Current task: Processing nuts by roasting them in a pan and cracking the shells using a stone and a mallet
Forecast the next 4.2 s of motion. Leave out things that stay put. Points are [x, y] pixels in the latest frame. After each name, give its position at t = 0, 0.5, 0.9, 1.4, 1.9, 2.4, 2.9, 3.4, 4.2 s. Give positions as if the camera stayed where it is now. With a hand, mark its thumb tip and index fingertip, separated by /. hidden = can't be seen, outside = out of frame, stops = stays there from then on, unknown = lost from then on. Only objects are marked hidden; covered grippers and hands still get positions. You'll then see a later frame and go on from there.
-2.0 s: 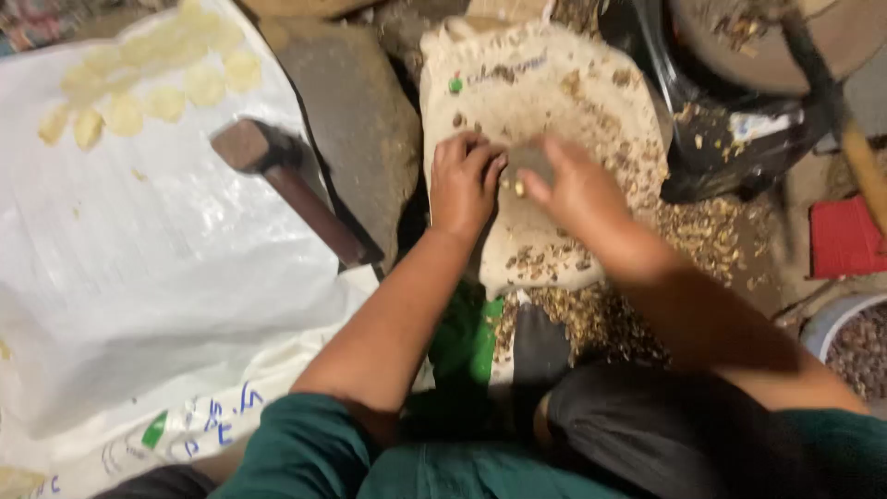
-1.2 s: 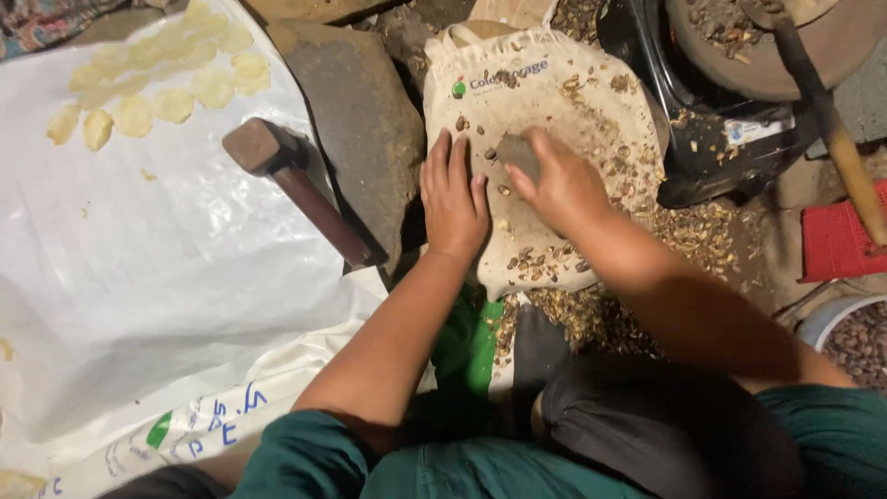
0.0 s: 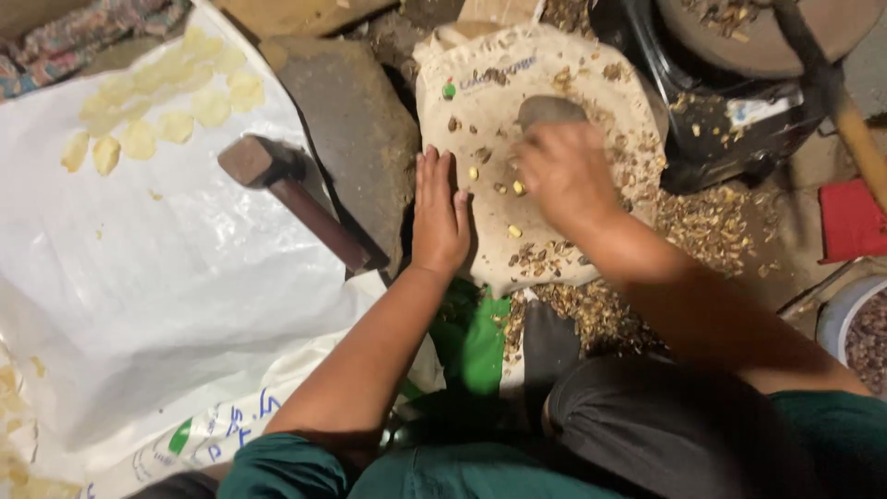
round grey stone: [552, 119] [558, 114] [558, 114] [558, 114] [552, 111] [512, 131] [567, 87] stops
handful of pale nut kernels: hidden hidden hidden hidden [530, 195] [530, 195] [534, 196] [510, 162] [477, 179]
left hand: [461, 189]/[446, 150] [537, 198]/[522, 177] [539, 196]/[536, 183] [515, 193]/[518, 192] [476, 155]/[475, 136] [486, 162]/[469, 142] [520, 233]/[519, 222] [469, 158]/[470, 165] [463, 185]/[467, 176]
right hand: [516, 164]/[516, 153] [532, 173]/[538, 179] [541, 175]/[543, 193] [540, 161]/[555, 175] [548, 102]/[562, 82] [505, 145]/[509, 109] [545, 201]/[546, 188] [529, 188]/[539, 179] [493, 174]/[498, 172]

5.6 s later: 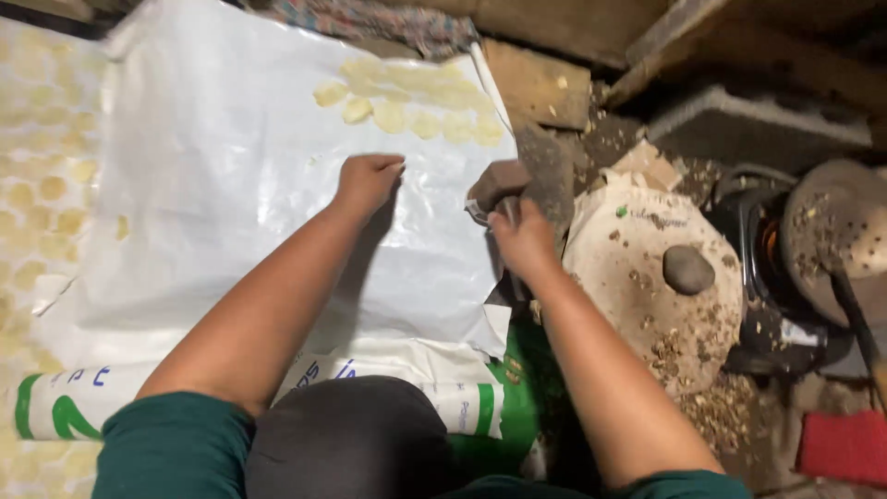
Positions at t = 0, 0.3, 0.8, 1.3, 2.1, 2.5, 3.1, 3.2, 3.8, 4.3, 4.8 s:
mallet with wooden handle: [507, 208] [534, 206] [514, 184] [518, 171] [544, 150] [544, 144] [520, 168] [531, 148] [507, 163] [524, 152] [498, 174]
handful of pale nut kernels: [398, 165] [467, 162] [454, 170] [460, 168] [448, 175] [450, 171] [452, 165] [461, 164] [452, 165] [444, 166] hidden
left hand: [398, 170]/[403, 162] [474, 170]/[474, 167] [459, 177]/[456, 167] [467, 181]/[462, 174] [458, 180]/[450, 175] [450, 179]/[448, 167] [460, 174]/[458, 169] [469, 172]/[462, 167] [435, 182]/[435, 178] [450, 176]/[457, 152] [437, 170]/[435, 167]
right hand: [489, 219]/[519, 208] [520, 207]/[538, 216] [501, 185]/[532, 188] [506, 168]/[522, 184] [527, 144]/[549, 152] [519, 142]/[545, 153] [502, 171]/[525, 181] [514, 149]/[536, 164] [490, 170]/[512, 174] [508, 157]/[529, 168] [482, 184]/[511, 184]

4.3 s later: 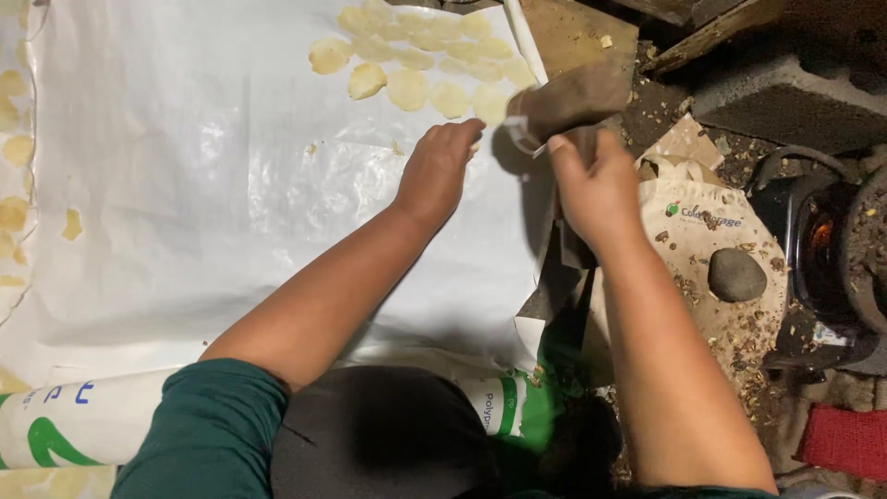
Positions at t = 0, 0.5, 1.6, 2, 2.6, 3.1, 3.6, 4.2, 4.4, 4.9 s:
mallet with wooden handle: [572, 141] [528, 157] [545, 134] [593, 91] [533, 90] [527, 82] [513, 116] [481, 224] [476, 263] [503, 231]
perforated ladle with wooden handle: [883, 320] [883, 320] [883, 320] [883, 320] [883, 320] [883, 320] [883, 320] [883, 320] [883, 320] outside
handful of pale nut kernels: [473, 148] hidden hidden [460, 127] hidden hidden hidden hidden hidden hidden
left hand: [472, 153]/[484, 126] [459, 147]/[457, 142] [441, 157]/[447, 147] [456, 139]/[455, 88] [417, 150]/[425, 127] [414, 148]/[428, 135] [411, 148]/[427, 134] [408, 148]/[418, 146] [374, 174]/[378, 156] [261, 214]/[218, 155]
right hand: [553, 146]/[572, 159] [509, 168]/[540, 168] [525, 142]/[548, 149] [557, 90]/[578, 106] [505, 96]/[532, 108] [503, 82]/[528, 96] [488, 127]/[520, 125] [468, 242]/[504, 226] [471, 289]/[503, 260] [860, 346]/[884, 331]

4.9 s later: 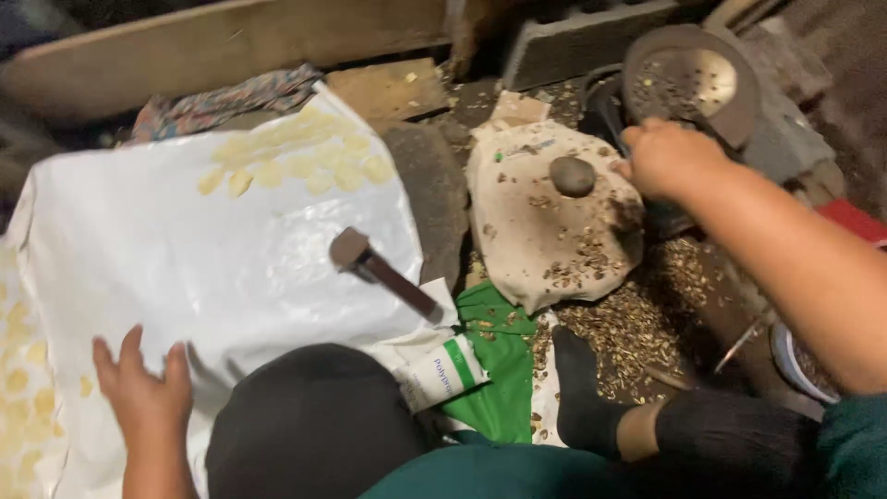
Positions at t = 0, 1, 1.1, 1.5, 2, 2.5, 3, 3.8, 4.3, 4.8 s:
perforated ladle with wooden handle: [686, 125] [728, 147] [712, 144] [739, 124] [740, 150] [716, 167] [702, 171] [702, 169] [708, 159] [702, 154]
scoop of roasted brown nuts: hidden hidden hidden hidden hidden hidden [666, 118] [668, 116] [676, 104] [559, 148]
left hand: [181, 350]/[138, 332] [423, 336]/[433, 284] [408, 312]/[436, 293] [417, 344]/[432, 289] [413, 345]/[434, 290] [424, 340]/[442, 288] [423, 345]/[439, 291] [500, 317]/[511, 284] [598, 119]/[599, 123] [554, 131]/[569, 128]
right hand: [619, 166]/[634, 144] [729, 163]/[720, 157] [718, 160]/[707, 153] [732, 167]/[736, 142] [745, 198]/[745, 177] [724, 197]/[722, 186] [722, 196]/[709, 184] [721, 194]/[724, 185] [733, 190]/[737, 181] [735, 196]/[744, 177]

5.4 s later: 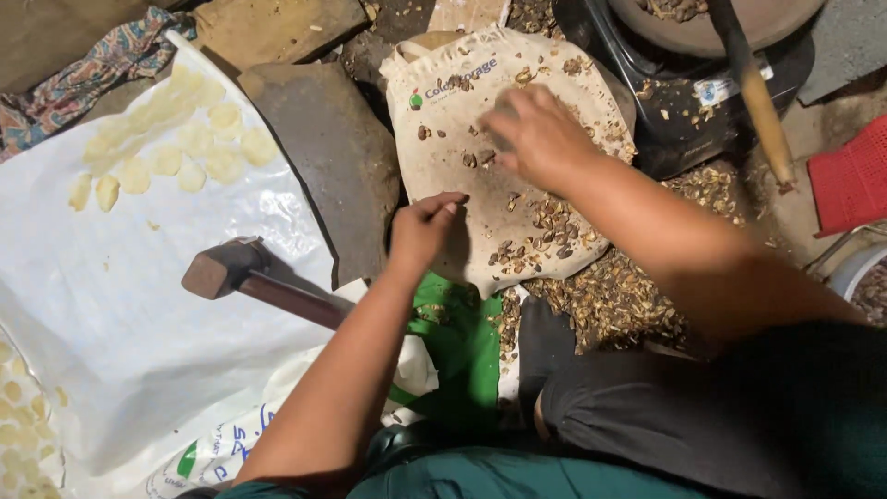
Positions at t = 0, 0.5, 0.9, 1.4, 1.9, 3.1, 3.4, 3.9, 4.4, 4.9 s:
round grey stone: [516, 114] [579, 162] [502, 188] [504, 193] [493, 164] [469, 177] [462, 176] [478, 169] [449, 173] [454, 179]
left hand: [451, 210]/[459, 199] [511, 192]/[493, 181] [478, 192]/[471, 181] [483, 190]/[476, 183] [462, 206]/[457, 185] [449, 195]/[445, 185] [453, 197]/[443, 179] [445, 194]/[440, 190] [442, 205]/[417, 169] [449, 206]/[430, 166]
right hand: [505, 154]/[481, 126] [553, 167]/[581, 132] [496, 210]/[493, 171] [501, 205]/[509, 170] [490, 171]/[499, 132] [466, 197]/[465, 164] [461, 195]/[457, 149] [473, 175]/[481, 143] [449, 190]/[443, 148] [455, 199]/[454, 163]

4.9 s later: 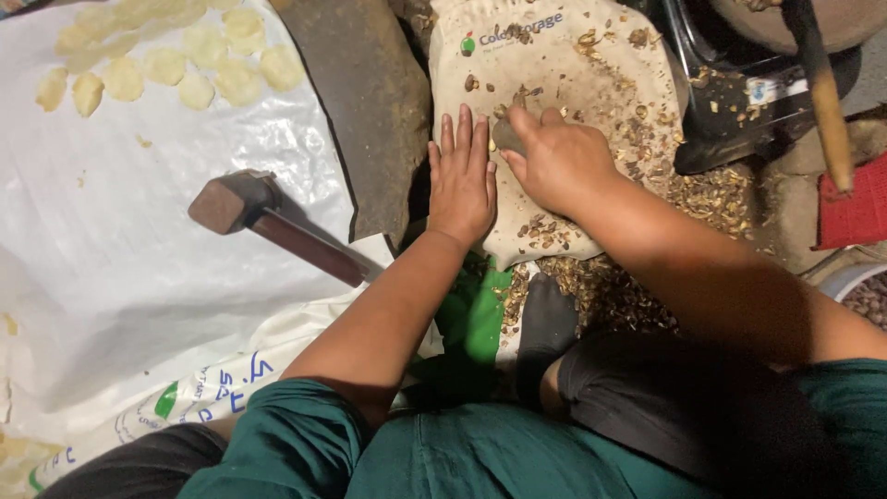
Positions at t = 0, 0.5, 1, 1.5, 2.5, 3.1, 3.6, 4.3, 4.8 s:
round grey stone: [513, 134] [594, 128] [596, 129] [598, 133] [567, 129] [540, 137] [603, 97] [618, 93] [618, 93]
left hand: [494, 164]/[483, 118] [446, 355]/[450, 349] [460, 271]/[459, 265] [534, 149]/[536, 143] [551, 174]/[524, 110] [540, 165]/[498, 97] [466, 174]/[449, 132] [529, 184]/[535, 163] [491, 145]/[491, 132]
right hand: [511, 156]/[515, 117] [589, 135]/[609, 102] [590, 135]/[611, 107] [586, 152]/[609, 113] [565, 135]/[578, 100] [530, 144]/[530, 108] [573, 131]/[578, 82] [556, 132]/[565, 125] [576, 158]/[569, 128]

